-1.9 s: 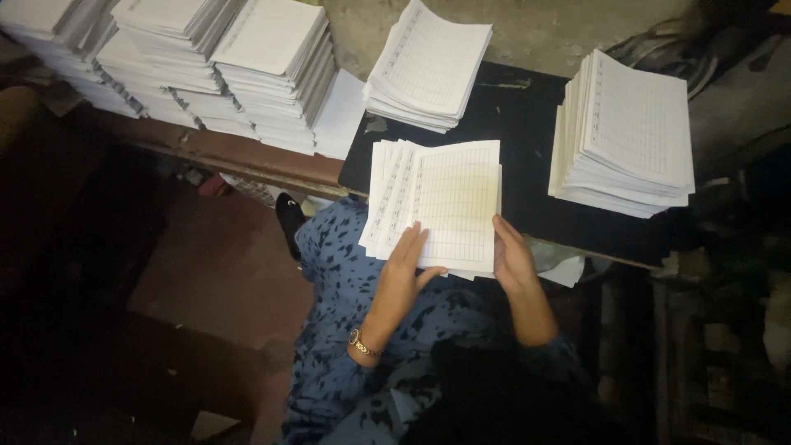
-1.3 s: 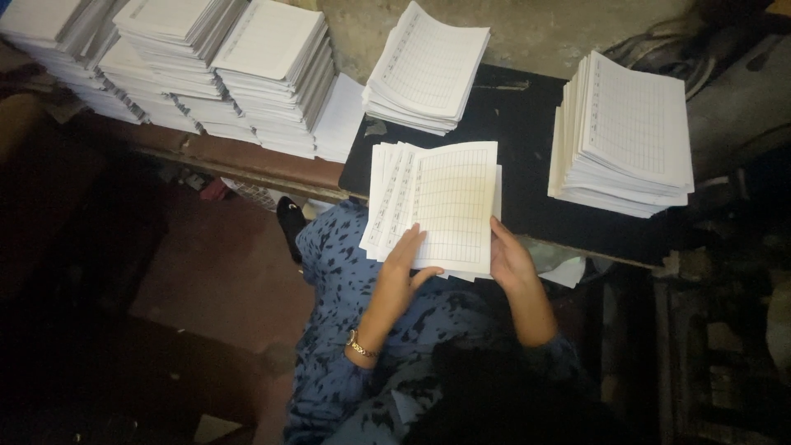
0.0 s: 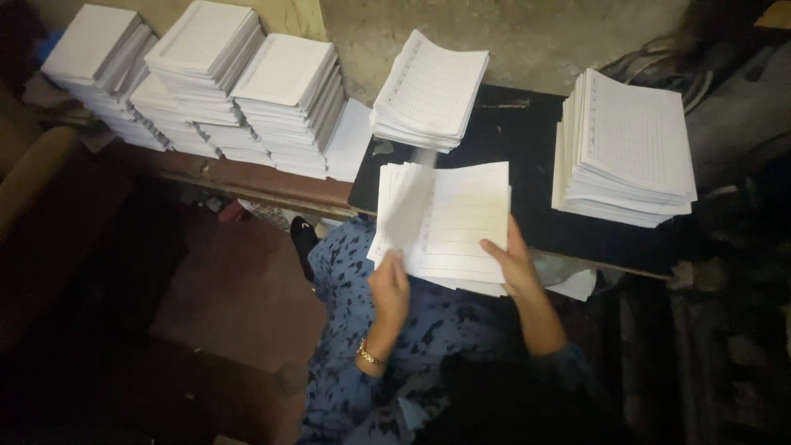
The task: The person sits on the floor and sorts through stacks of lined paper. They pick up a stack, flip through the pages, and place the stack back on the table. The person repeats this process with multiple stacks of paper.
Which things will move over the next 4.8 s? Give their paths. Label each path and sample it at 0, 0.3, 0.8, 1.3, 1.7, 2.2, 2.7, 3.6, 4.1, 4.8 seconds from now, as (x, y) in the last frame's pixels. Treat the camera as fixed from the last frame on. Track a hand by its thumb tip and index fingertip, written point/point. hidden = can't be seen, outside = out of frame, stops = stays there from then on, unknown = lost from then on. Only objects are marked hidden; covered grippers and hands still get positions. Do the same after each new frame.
stack of lined paper: (465, 222) (528, 203) (458, 220) (455, 223) stops
left hand: (399, 258)/(404, 260) (412, 260)/(417, 238) (444, 283)/(400, 229) (444, 283)/(432, 247) (443, 284)/(432, 249) (443, 284)/(429, 247) (442, 286)/(429, 249) (440, 286)/(423, 243) (437, 286)/(421, 243) (382, 250)/(373, 245)
right hand: (477, 241)/(502, 209) (549, 229)/(568, 197) (475, 242)/(493, 211) (502, 228)/(490, 219) (498, 230)/(488, 223) (494, 229)/(482, 221) (494, 229)/(481, 218) (491, 227)/(478, 216) (491, 228)/(478, 218) (478, 242)/(494, 220)

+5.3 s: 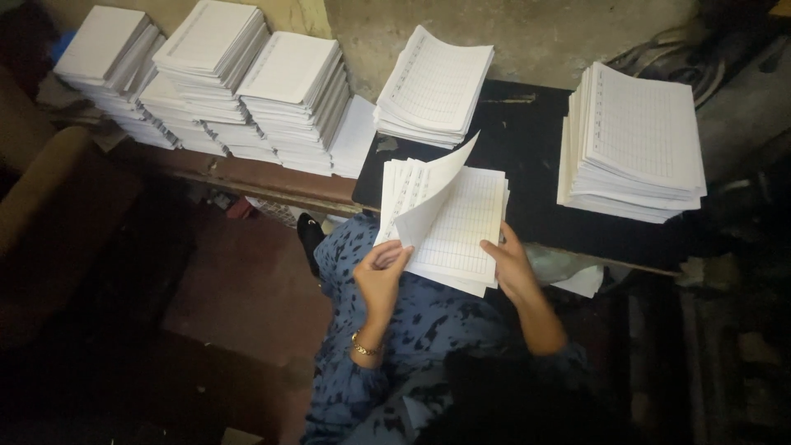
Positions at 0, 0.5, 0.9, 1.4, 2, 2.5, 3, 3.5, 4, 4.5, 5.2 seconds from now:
stack of lined paper: (457, 225) (457, 223) (490, 208) (502, 197) (456, 223) (456, 222) (457, 221) (519, 205) (465, 218) (458, 227) (455, 221)
left hand: (415, 247)/(399, 239) (422, 248)/(403, 231) (390, 253)/(397, 253) (449, 287)/(426, 236) (432, 262)/(432, 249) (419, 255)/(413, 254) (422, 255)/(411, 263) (397, 255)/(403, 243) (445, 293)/(414, 233) (445, 283)/(437, 254) (443, 282)/(431, 251)
right hand: (481, 242)/(498, 219) (475, 245)/(496, 214) (494, 241)/(512, 206) (507, 240)/(525, 201) (476, 242)/(494, 216) (480, 241)/(493, 218) (480, 240)/(494, 217) (544, 230)/(559, 196) (488, 237)/(501, 209) (498, 230)/(488, 221) (496, 226)/(476, 220)

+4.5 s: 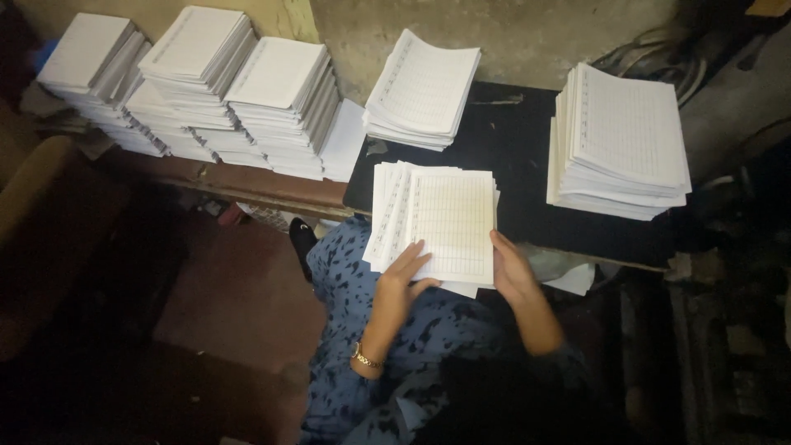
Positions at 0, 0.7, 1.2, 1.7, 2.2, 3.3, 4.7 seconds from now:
left hand: (440, 284)/(431, 255) (437, 283)/(426, 252) (436, 283)/(424, 252) (432, 277)/(422, 250) (396, 266)/(396, 254) (441, 283)/(437, 253) (434, 284)/(416, 238)
right hand: (492, 230)/(481, 222) (489, 226)/(469, 221) (488, 230)/(470, 223) (490, 227)/(471, 224) (477, 243)/(491, 216) (480, 237)/(487, 218) (483, 229)/(471, 222)

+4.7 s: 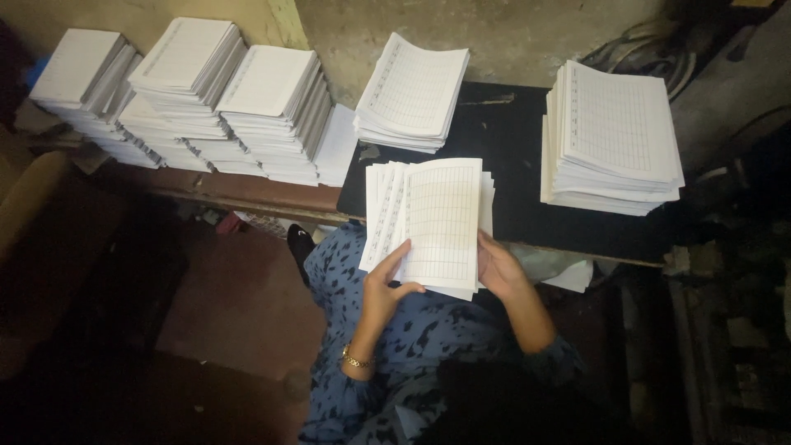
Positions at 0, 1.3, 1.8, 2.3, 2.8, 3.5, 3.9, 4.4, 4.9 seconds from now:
stack of lined paper: (441, 224) (444, 226) (482, 217) (495, 200) (452, 227) (448, 222) (453, 224) (517, 205) (449, 223)
left hand: (428, 289)/(408, 243) (376, 249)/(351, 240) (402, 266)/(409, 247) (402, 276)/(412, 257) (436, 284)/(424, 251) (429, 284)/(414, 250) (401, 268)/(392, 251) (390, 267)/(402, 250) (397, 274)/(402, 242)
right hand: (476, 231)/(464, 225) (472, 240)/(487, 218) (510, 233)/(526, 202) (521, 230)/(540, 194) (492, 230)/(485, 219) (485, 229)/(474, 221) (486, 236)/(496, 220) (544, 235)/(564, 194) (478, 241)/(488, 211)

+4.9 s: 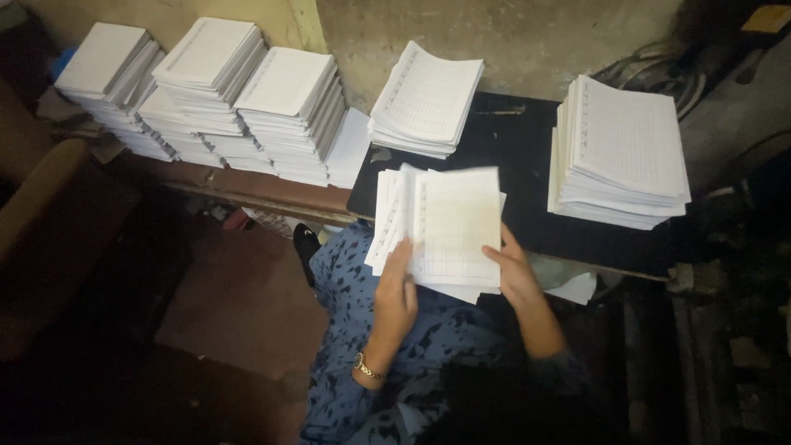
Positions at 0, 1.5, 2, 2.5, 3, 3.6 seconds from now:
stack of lined paper: (457, 227) (459, 226) (511, 214) (460, 229) stops
left hand: (405, 275)/(411, 243) (409, 263)/(408, 242) (401, 266)/(411, 245) (452, 300)/(417, 240) (448, 291)/(447, 266) (431, 273)/(431, 266)
right hand: (484, 247)/(495, 219) (492, 247)/(501, 232) (541, 241)/(553, 211) (485, 249)/(493, 226) (486, 246)/(492, 229) (487, 249)/(490, 232)

